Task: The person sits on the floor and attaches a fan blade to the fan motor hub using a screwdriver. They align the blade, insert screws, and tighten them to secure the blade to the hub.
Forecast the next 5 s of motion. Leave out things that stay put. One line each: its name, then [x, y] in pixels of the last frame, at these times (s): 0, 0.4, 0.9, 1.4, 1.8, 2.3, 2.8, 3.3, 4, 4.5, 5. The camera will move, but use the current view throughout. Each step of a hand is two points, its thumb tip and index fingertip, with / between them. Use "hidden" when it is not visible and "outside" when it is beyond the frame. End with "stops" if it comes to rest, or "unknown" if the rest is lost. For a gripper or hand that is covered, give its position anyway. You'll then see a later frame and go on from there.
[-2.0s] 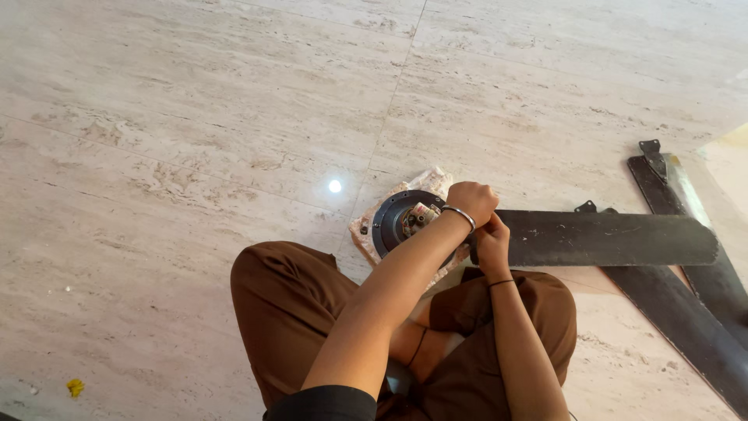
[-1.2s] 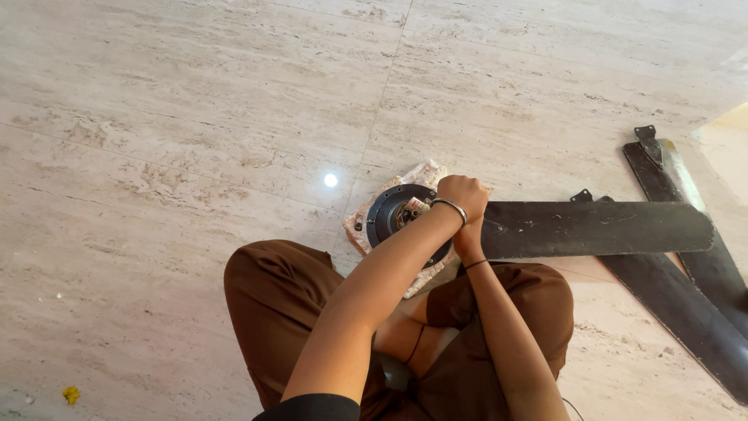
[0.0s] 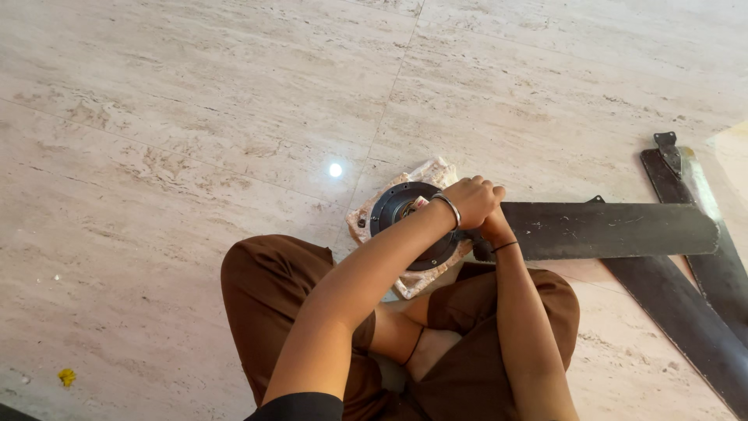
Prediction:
black-handled screwdriver: hidden hidden [488, 212] [485, 211] [485, 208] [487, 208] [488, 208] [485, 207] [473, 203] [465, 201] [469, 213]
black fan blade: [601, 230] [599, 226] [594, 226] [595, 226] [592, 224] [592, 223] [590, 222] [589, 224] stops
left hand: [483, 206]/[491, 195] [495, 194]/[479, 198] [470, 206]/[487, 197] [479, 195]/[469, 194] [477, 198]/[480, 192] [477, 203]/[482, 192] [478, 201]/[488, 185] [484, 197]/[483, 184] [497, 199]/[473, 180] [455, 184]/[474, 171] [478, 198]/[464, 191]
right hand: [461, 209]/[462, 197] [472, 207]/[474, 197] [479, 206]/[480, 198] [476, 209]/[474, 204] [480, 206]/[477, 201] [481, 208]/[475, 200] [477, 207]/[477, 201] [477, 208]/[474, 201] [469, 220]/[470, 220] [468, 218]/[462, 214] [466, 221]/[465, 211]

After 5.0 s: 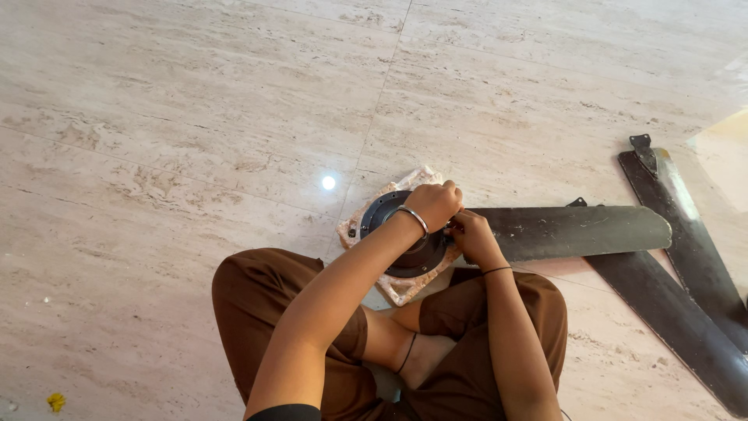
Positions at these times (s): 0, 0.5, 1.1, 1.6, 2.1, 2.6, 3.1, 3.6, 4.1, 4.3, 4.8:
black-handled screwdriver: [452, 222] hidden hidden hidden [471, 222] [473, 223] [469, 223] [466, 224] [454, 225] [426, 228] [397, 250]
left hand: [460, 207]/[447, 200] [481, 204]/[463, 198] [486, 208]/[468, 211] [468, 217]/[479, 209] [461, 211]/[461, 202] [467, 212]/[472, 200] [478, 207]/[456, 201] [460, 206]/[462, 197] [464, 203]/[444, 200] [411, 216]/[399, 224] [373, 236]/[369, 251]
right hand: [450, 230]/[448, 220] [462, 224]/[460, 221] [458, 222]/[460, 220] [459, 223]/[459, 218] [460, 221]/[462, 213] [466, 218]/[466, 213] [460, 221]/[461, 217] [459, 222]/[458, 214] [453, 229]/[452, 222] [454, 229]/[452, 223] [454, 228]/[457, 225]

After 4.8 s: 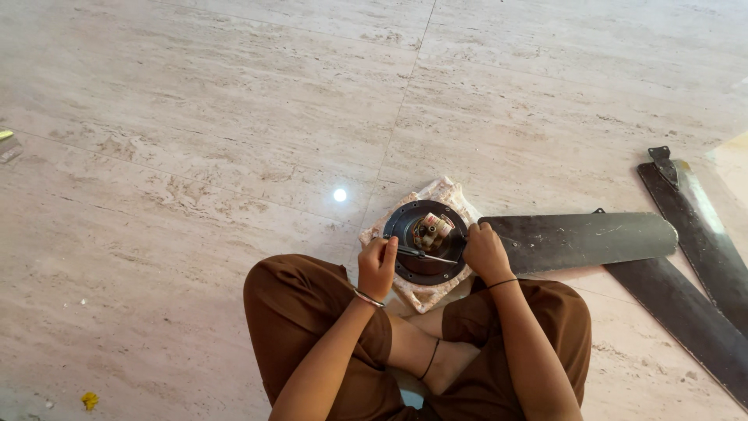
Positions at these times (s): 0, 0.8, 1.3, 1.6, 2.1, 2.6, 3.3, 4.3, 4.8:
black-handled screwdriver: [417, 254] [409, 236] [375, 212] [357, 210] [348, 209] [347, 208] [339, 209] [345, 206] [347, 208]
black fan blade: [573, 240] [562, 238] [562, 238] [562, 238] [562, 238] [562, 238] [562, 238] [564, 240] [598, 230]
left hand: [395, 239]/[390, 255] [390, 229]/[388, 241] [346, 214]/[360, 231] [330, 219]/[346, 230] [331, 224]/[345, 230] stops
right hand: [470, 237]/[473, 233] [470, 233]/[471, 230] [443, 270]/[440, 263] [472, 250]/[470, 244] [377, 251]/[372, 244] [370, 234]/[370, 231] [371, 230]/[371, 232] [587, 258]/[587, 264] [590, 245]/[588, 241]

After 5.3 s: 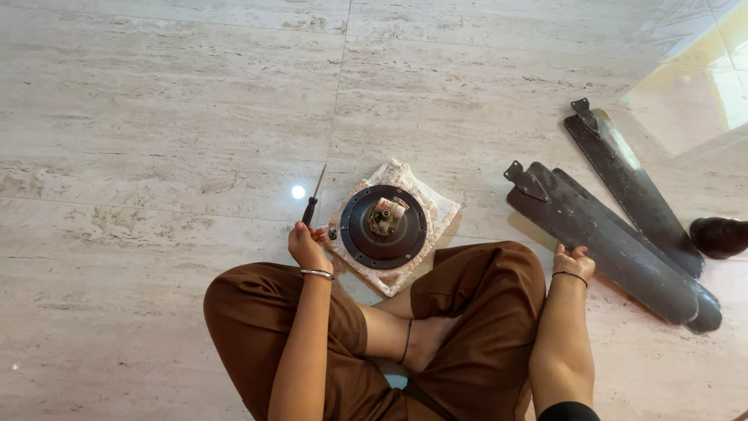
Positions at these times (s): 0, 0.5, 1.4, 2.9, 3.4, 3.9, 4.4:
black-handled screwdriver: [313, 201] [312, 201] [317, 201] [422, 235] [430, 233] stops
black fan blade: [602, 248] [633, 260] [627, 259] [614, 246] stops
round black fan motor hub: [383, 226] [383, 226] [383, 226] [386, 208] [391, 200] stops
white foam packing block: [389, 228] [389, 228] [389, 228] [390, 212] [393, 202] stops
left hand: [296, 223]/[309, 227] [296, 223]/[306, 224] [300, 222]/[309, 224] [380, 268]/[376, 260] [348, 235]/[343, 237] [439, 403]/[465, 354] [489, 393]/[484, 301]
right hand: [580, 240]/[589, 231] [616, 260]/[626, 255] [593, 224]/[592, 224] [411, 254]/[415, 237] [423, 244]/[426, 234] stops

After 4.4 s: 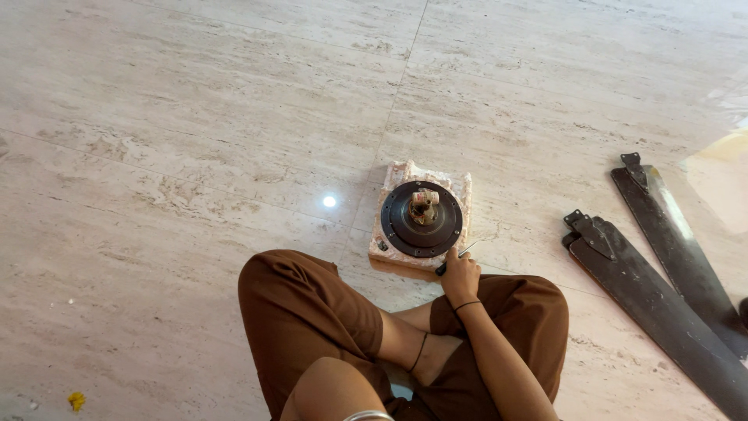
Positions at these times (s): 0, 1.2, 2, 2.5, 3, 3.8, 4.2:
black-handled screwdriver: [456, 257] [455, 260] [455, 261] [450, 259] [457, 252] [469, 244] [577, 238]
round black fan motor hub: [421, 219] [421, 219] [421, 219] [421, 219] [421, 219] [426, 204] [422, 210]
white foam packing block: [421, 220] [421, 220] [421, 220] [421, 220] [421, 220] [425, 203] [421, 209]
left hand: [503, 382]/[508, 302] [284, 284]/[253, 317] [318, 372]/[262, 329] outside/[305, 351] outside/[379, 386] [377, 223]/[383, 242] [390, 242]/[381, 249]
right hand: [450, 266]/[452, 256] [448, 269]/[453, 259] [441, 272]/[456, 259] [432, 273]/[455, 255] [441, 267]/[457, 253] [463, 244]/[475, 241] [563, 224]/[550, 230]

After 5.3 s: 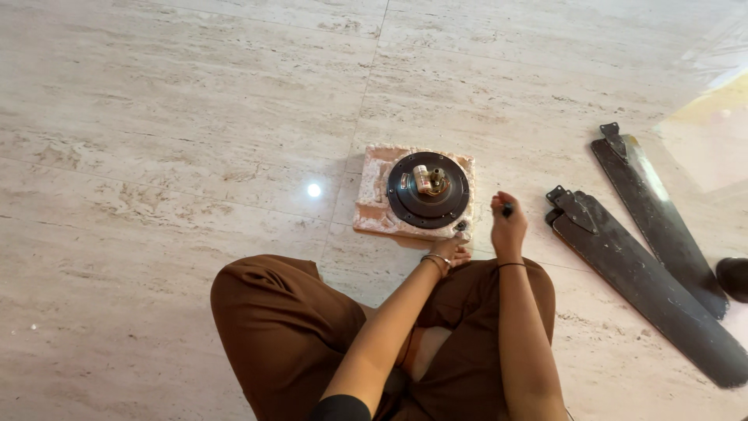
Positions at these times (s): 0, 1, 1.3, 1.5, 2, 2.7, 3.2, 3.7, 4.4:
black-handled screwdriver: [506, 209] [604, 281] [622, 269] [618, 265] [630, 269] [563, 241] [567, 254] [565, 257] [558, 259]
black fan blade: [645, 287] [647, 278] [647, 261] [648, 260] [664, 253] [605, 219] [633, 228] [609, 229] [588, 233]
left hand: [463, 229]/[468, 239] [408, 243]/[398, 228] [410, 243]/[401, 230] [411, 243]/[398, 228] [412, 238]/[410, 230] [468, 250]/[476, 234] [466, 252]/[472, 240] [436, 263]/[444, 256] [437, 259]/[451, 243]
right hand: [496, 199]/[500, 194] [646, 261]/[627, 267] [653, 253]/[646, 251] [653, 253]/[635, 255] [658, 242]/[651, 249] [578, 220]/[575, 227] [567, 230]/[573, 239] [559, 236]/[562, 241] [547, 238]/[549, 243]

